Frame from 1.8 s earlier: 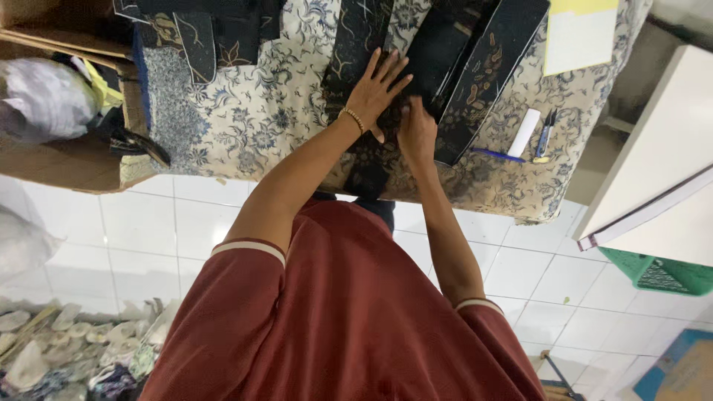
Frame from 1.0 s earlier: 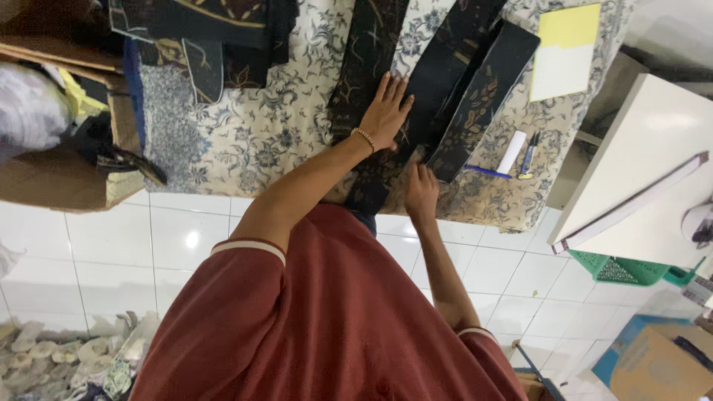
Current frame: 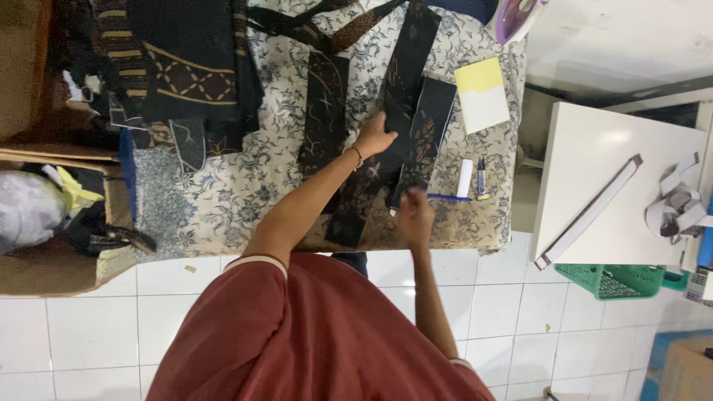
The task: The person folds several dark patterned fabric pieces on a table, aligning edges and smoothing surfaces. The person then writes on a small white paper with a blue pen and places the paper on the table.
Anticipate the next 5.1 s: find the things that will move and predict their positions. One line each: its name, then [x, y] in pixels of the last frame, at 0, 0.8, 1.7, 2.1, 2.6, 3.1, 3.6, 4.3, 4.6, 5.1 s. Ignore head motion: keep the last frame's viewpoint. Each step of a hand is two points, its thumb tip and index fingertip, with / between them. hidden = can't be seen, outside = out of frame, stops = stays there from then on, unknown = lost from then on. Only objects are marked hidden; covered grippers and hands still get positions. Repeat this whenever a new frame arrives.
dark leaf-patterned fabric strip: [394, 120] [468, 160] [339, 178] [335, 174] [353, 165] [358, 164] [352, 164] [355, 171] [357, 171] [357, 161]
small white chalk piece: [392, 212] [392, 212] [392, 212] [392, 212] [392, 212] [405, 237] [435, 255] [477, 230] stops
left hand: [397, 133]/[386, 114] [515, 130]/[547, 85] [337, 86]/[328, 69] [334, 101]/[317, 78] [337, 195]/[311, 175] [346, 166]/[319, 153] [354, 153]/[316, 147] [341, 159]/[329, 151] [341, 160]/[335, 158] [335, 176]/[313, 185]
right hand: [404, 197]/[408, 191] [582, 156]/[564, 69] [344, 219]/[339, 215] [326, 247]/[321, 243] [401, 240]/[418, 232] [403, 240]/[411, 234] [433, 249]/[437, 246] [476, 241]/[479, 233] [498, 252]/[499, 245] [497, 220]/[499, 215]

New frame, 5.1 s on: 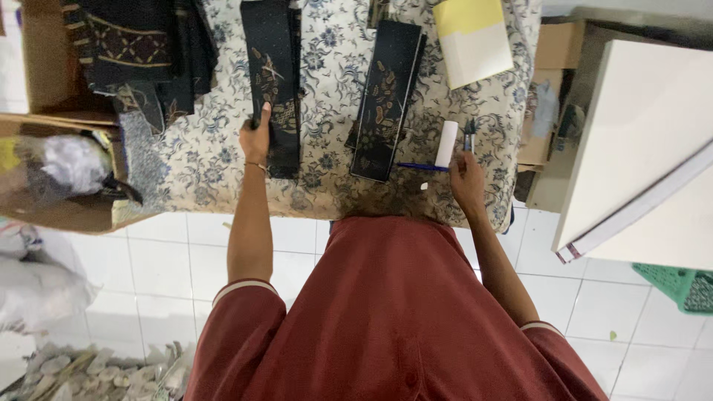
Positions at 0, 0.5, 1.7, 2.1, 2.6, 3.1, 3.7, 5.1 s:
dark leaf-patterned fabric strip: [272, 87] [266, 81] [258, 116] stops
blue pen: [422, 167] [422, 167] [424, 139] [428, 132] [441, 127] [439, 83] [443, 81] [380, 114]
small white paper: [447, 144] [447, 144] [447, 144] [447, 144] [447, 144] [447, 144] [429, 119] [310, 165]
left hand: [268, 107]/[257, 118] [292, 172]/[268, 180] [366, 208]/[363, 196] [456, 368]/[473, 351] [417, 372]/[431, 351] [415, 371]/[432, 357] [418, 265]/[426, 284] [325, 161]/[307, 145]
right hand: [453, 164]/[455, 158] [452, 146]/[454, 138] [430, 148]/[433, 137] [435, 141]/[436, 129] [447, 139]/[446, 130] [429, 112]/[442, 86] [433, 113]/[446, 88] [354, 138]/[352, 143]

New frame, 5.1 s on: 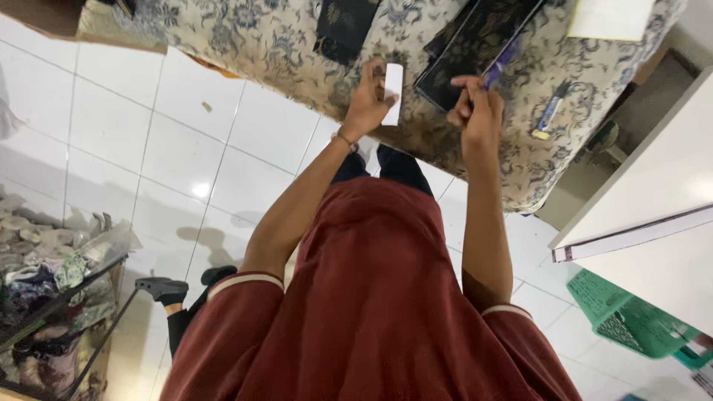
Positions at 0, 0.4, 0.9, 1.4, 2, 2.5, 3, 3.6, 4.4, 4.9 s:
blue pen: [498, 67] [467, 116] [444, 105] [435, 104] [435, 103] [434, 102] [435, 101] [437, 102] [444, 104] [444, 103]
small white paper: [392, 94] [407, 46] [423, 45] [419, 47] [413, 46] stops
left hand: [397, 94]/[386, 66] [412, 66]/[414, 44] [413, 92]/[427, 46] [414, 112]/[435, 59] stops
right hand: [469, 83]/[457, 87] [460, 105]/[439, 106] [426, 85]/[426, 88] [424, 78]/[426, 79] [422, 78]/[424, 79] [421, 76]/[423, 79] [421, 77]/[424, 80] [423, 77]/[426, 81] [428, 78]/[430, 81] [430, 76]/[432, 79]

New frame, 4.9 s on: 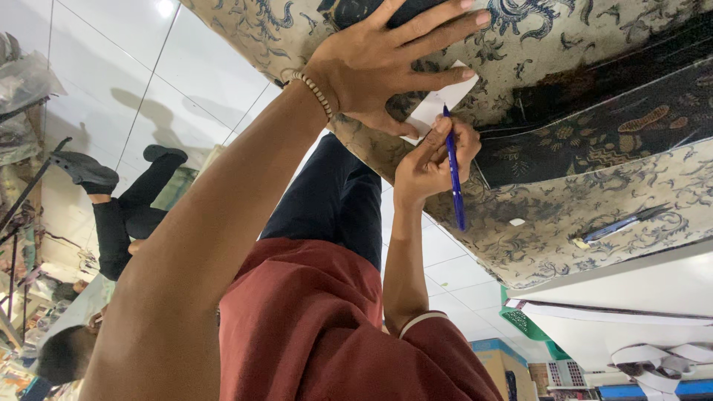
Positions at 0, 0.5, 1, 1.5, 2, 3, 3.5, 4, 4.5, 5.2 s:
blue pen: [455, 168] [451, 168] [443, 170] [451, 179] [391, 175] outside outside outside outside outside
small white paper: [441, 100] [440, 100] [441, 101] [439, 107] [402, 109] [403, 130] stops
left hand: [402, 145]/[466, 76] [405, 143]/[465, 76] [406, 148]/[467, 81] [407, 149]/[467, 84] [385, 151]/[423, 83] [395, 159]/[423, 99] [393, 164]/[424, 105] stops
right hand: [446, 117]/[448, 119] [446, 117]/[447, 122] [433, 125]/[438, 126] [440, 132]/[443, 133] [404, 136]/[403, 128] outside outside outside outside outside

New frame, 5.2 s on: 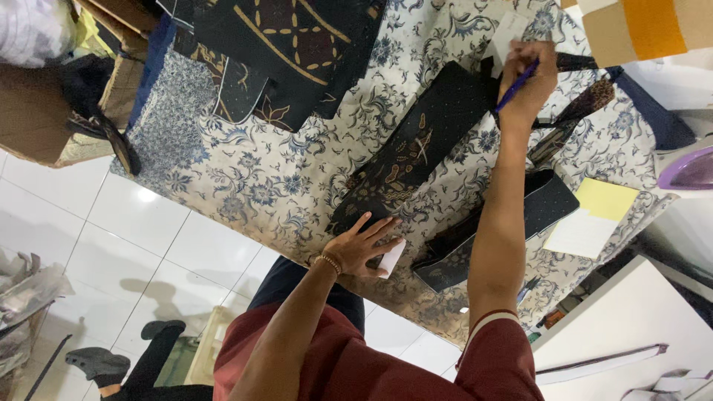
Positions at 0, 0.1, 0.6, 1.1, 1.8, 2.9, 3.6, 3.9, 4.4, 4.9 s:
blue pen: [516, 87] [525, 105] [445, 289] [412, 262] [412, 266] stops
small white paper: [391, 258] [391, 259] [407, 236] [409, 218] stops
left hand: [385, 279]/[402, 240] [386, 277]/[403, 239] [396, 259]/[423, 217] [390, 245]/[420, 205] [389, 243]/[421, 205] [388, 249]/[423, 203] stops
right hand: [517, 55]/[523, 54] [533, 70]/[535, 61] [437, 259]/[427, 251] [404, 237]/[406, 237] stops

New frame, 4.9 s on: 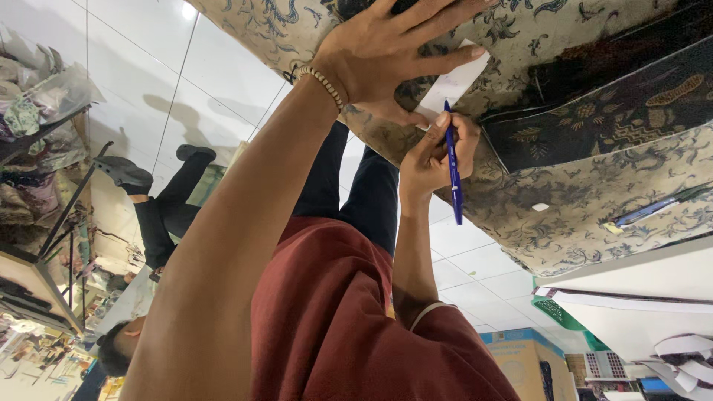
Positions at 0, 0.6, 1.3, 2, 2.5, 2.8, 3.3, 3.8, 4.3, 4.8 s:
blue pen: [453, 163] [452, 167] [432, 179] [439, 182] [437, 180] [436, 181] [436, 181] [435, 180] [441, 182] [441, 179]
right hand: [445, 114]/[446, 119] [444, 117]/[445, 121] [430, 130]/[433, 131] [435, 134]/[438, 138] [429, 134]/[433, 137] [429, 135]/[434, 136] [429, 137]/[434, 139] [431, 136]/[436, 137] [436, 140]/[440, 136] [433, 133]/[439, 136]

